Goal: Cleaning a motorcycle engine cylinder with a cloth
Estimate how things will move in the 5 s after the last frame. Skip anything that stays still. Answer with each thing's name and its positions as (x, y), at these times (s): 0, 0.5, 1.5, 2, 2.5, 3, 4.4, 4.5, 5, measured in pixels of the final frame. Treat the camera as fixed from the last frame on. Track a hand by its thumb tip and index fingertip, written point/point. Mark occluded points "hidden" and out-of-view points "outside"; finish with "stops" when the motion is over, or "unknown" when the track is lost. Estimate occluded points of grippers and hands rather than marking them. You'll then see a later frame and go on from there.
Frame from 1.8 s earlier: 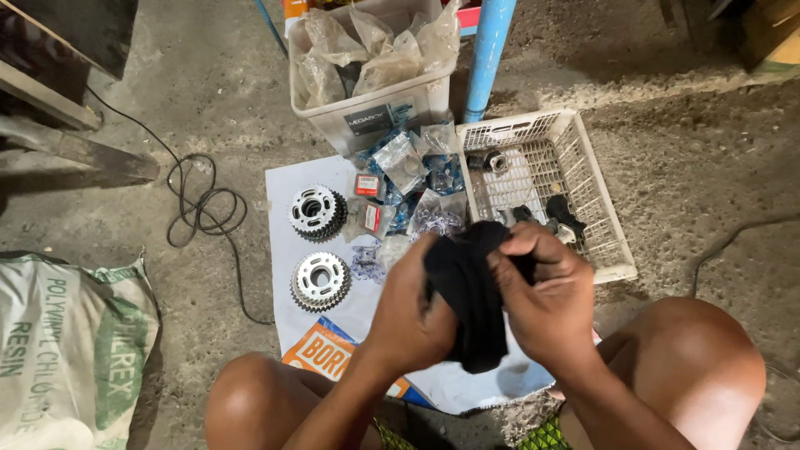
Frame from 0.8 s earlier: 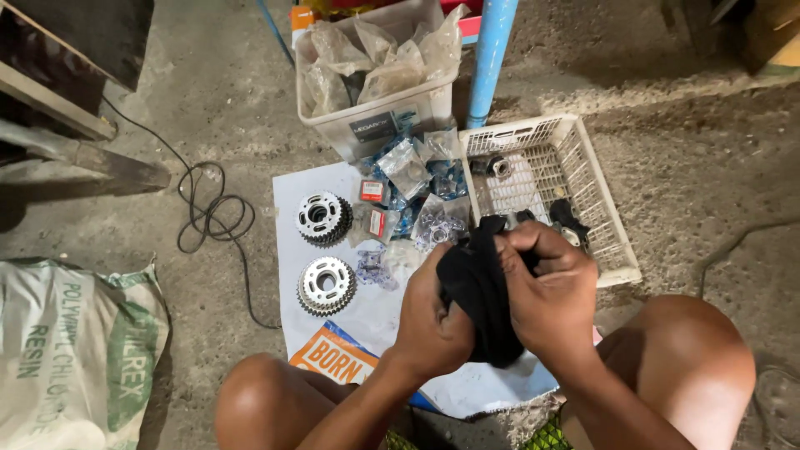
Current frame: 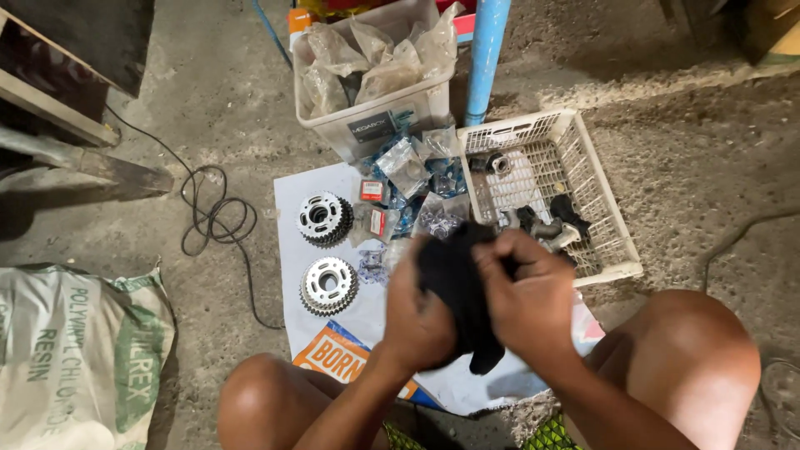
black cloth: (462, 288) (445, 287) (471, 274) (463, 281) (474, 290) (473, 292) (498, 257) (497, 248) (461, 244)
dark cylindrical flanged engine part: hidden hidden (485, 234) (461, 244) (471, 238) (470, 247) (452, 237) (435, 224) (427, 217)
left hand: (445, 272)/(449, 249) (432, 252)/(443, 250) (429, 252)/(455, 250) (455, 271)/(457, 253) (458, 282)/(468, 244) (452, 268)/(471, 244) (442, 263)/(442, 232) (430, 248)/(427, 220) (431, 249)/(413, 213)
right hand: (481, 256)/(483, 267) (461, 262)/(474, 260) (526, 241)/(537, 249) (487, 277)/(511, 267) (507, 259)/(520, 254) (508, 267)/(527, 265) (552, 229)/(544, 253) (550, 245)/(530, 234) (482, 272)/(498, 230)

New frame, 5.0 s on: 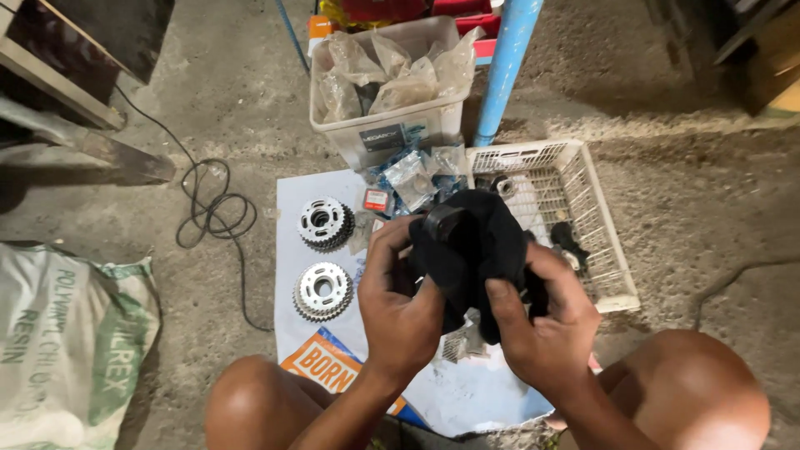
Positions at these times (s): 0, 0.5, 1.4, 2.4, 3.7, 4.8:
black cloth: (478, 260) (476, 269) (513, 279) (483, 327) (495, 322) (487, 355)
dark cylindrical flanged engine part: (448, 230) (482, 244) (488, 266) (493, 268) (473, 280) (478, 272)
left hand: (449, 262)/(433, 225) (457, 291)/(454, 239) (480, 298)/(474, 237) (462, 293)/(452, 211) (485, 304)/(474, 246) (487, 314)/(480, 237)
right hand: (496, 289)/(515, 248) (493, 302)/(473, 258) (477, 305)/(482, 280) (509, 320)/(481, 279) (475, 319)/(460, 294) (508, 315)/(488, 294)

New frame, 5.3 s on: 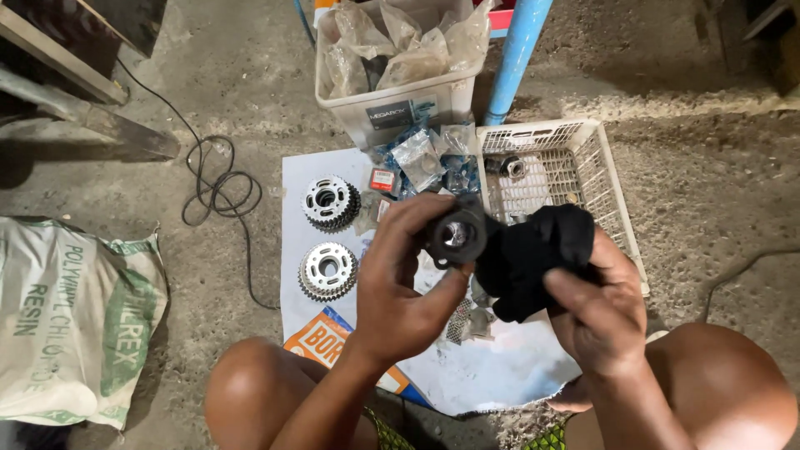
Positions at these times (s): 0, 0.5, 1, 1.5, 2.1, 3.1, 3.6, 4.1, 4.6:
black cloth: (535, 260) (516, 280) (481, 251) (485, 267) (475, 302) (481, 309) (485, 296) (476, 308) (490, 293)
dark cylindrical flanged engine part: (456, 235) (483, 257) (443, 255) (453, 265) (447, 282) (434, 255) (469, 240) (475, 235) (462, 234)
left hand: (462, 272)/(452, 202) (486, 288)/(487, 219) (436, 256)/(466, 240) (432, 243)/(466, 259) (426, 232)/(470, 280) (395, 233)/(448, 240) (426, 239)/(472, 208) (471, 269)/(467, 210) (432, 263)/(447, 200)
right hand: (557, 286)/(535, 238) (531, 288)/(524, 253) (474, 301)/(475, 299) (474, 306)/(475, 304) (477, 328)/(486, 330) (502, 315)/(500, 295) (504, 300)/(497, 285) (496, 306)/(482, 279) (510, 290)/(497, 262)

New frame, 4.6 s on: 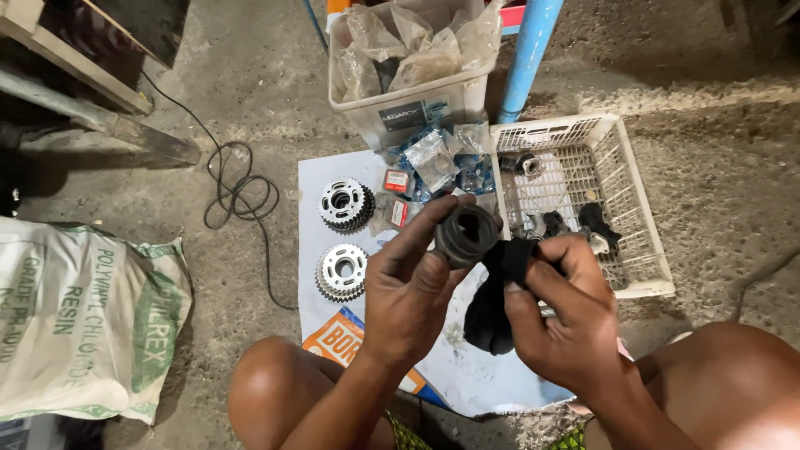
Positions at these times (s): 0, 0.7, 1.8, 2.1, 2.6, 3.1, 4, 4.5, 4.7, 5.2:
black cloth: (498, 292) (499, 284) (500, 286) (508, 294) (495, 294) (493, 306) (500, 294) (500, 285) (496, 288) (497, 315)
dark cylindrical flanged engine part: (466, 234) (450, 241) (462, 259) (467, 269) (455, 265) (464, 271) (473, 283) (470, 252) (469, 250) (471, 266)
left hand: (436, 263)/(452, 199) (415, 225)/(453, 203) (464, 251)/(465, 225) (486, 276)/(480, 256) (472, 262)/(460, 240) (437, 242)/(475, 257) (463, 256)/(470, 272) (456, 249)/(465, 202) (441, 237)/(484, 214) (467, 251)/(474, 235)
right hand: (518, 289)/(503, 260) (535, 290)/(513, 246) (500, 301)/(510, 264) (509, 295)/(525, 286) (498, 298)/(513, 293) (503, 299)/(517, 295) (504, 296)/(516, 287) (511, 285)/(523, 271) (501, 286)/(515, 275) (504, 290)/(508, 283)

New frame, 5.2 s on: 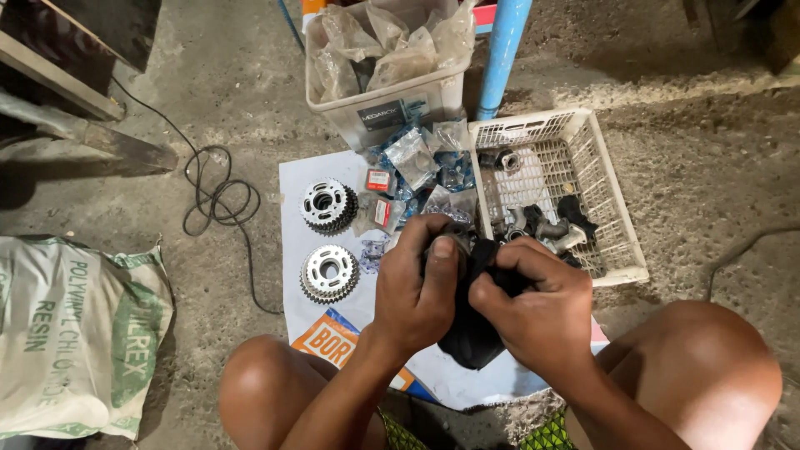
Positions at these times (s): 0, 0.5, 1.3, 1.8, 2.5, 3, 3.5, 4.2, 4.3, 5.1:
black cloth: (480, 307) (486, 278) (494, 286) (480, 281) (485, 272) (489, 295) (492, 290) (486, 299) (484, 306) (496, 271)
dark cylindrical flanged engine part: (451, 260) (456, 265) (468, 271) (449, 258) (449, 252) (454, 262) (461, 273) (446, 268) (446, 268) (448, 251)
left hand: (447, 245)/(453, 230) (440, 248)/(455, 235) (460, 255)/(467, 245) (424, 238)/(435, 221) (407, 230)/(447, 230) (430, 238)/(435, 270) (461, 256)/(445, 277) (462, 252)/(458, 262) (462, 251)/(458, 262) (416, 230)/(446, 237)
right hand: (486, 283)/(489, 276) (486, 274)/(491, 267) (494, 269)/(495, 263) (493, 279)/(492, 270) (494, 268)/(497, 252) (488, 283)/(499, 273) (503, 276)/(512, 281) (487, 275)/(488, 271) (484, 277)/(485, 270) (509, 272)/(508, 246)

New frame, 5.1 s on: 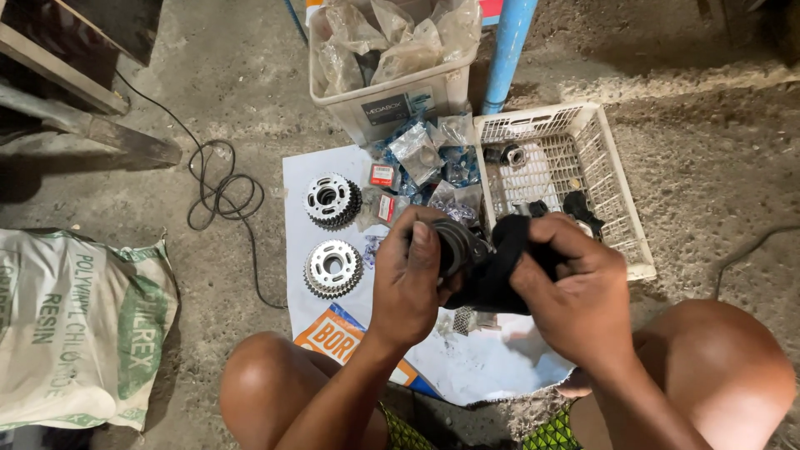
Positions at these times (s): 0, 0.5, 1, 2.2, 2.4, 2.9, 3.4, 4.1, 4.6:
black cloth: (502, 269) (491, 290) (507, 299) (499, 287) (514, 271) (510, 274) (522, 259) (508, 285) (521, 287)
dark cylindrical flanged engine part: (455, 247) (458, 261) (459, 270) (455, 244) (452, 229) (455, 231) (458, 238) (478, 259) (488, 273)
left hand: (422, 227)/(453, 233) (439, 238)/(467, 234) (473, 271)/(469, 267) (418, 226)/(458, 235) (425, 228)/(450, 236) (459, 260)/(457, 194) (483, 269)/(446, 217) (482, 283)/(471, 230) (499, 302)/(490, 240)
right hand: (516, 269)/(515, 243) (492, 289)/(503, 268) (508, 285)/(519, 265) (518, 266)/(527, 249) (536, 257)/(533, 247) (583, 249)/(530, 223) (546, 272)/(527, 243) (521, 273)/(522, 256) (529, 267)/(538, 264)

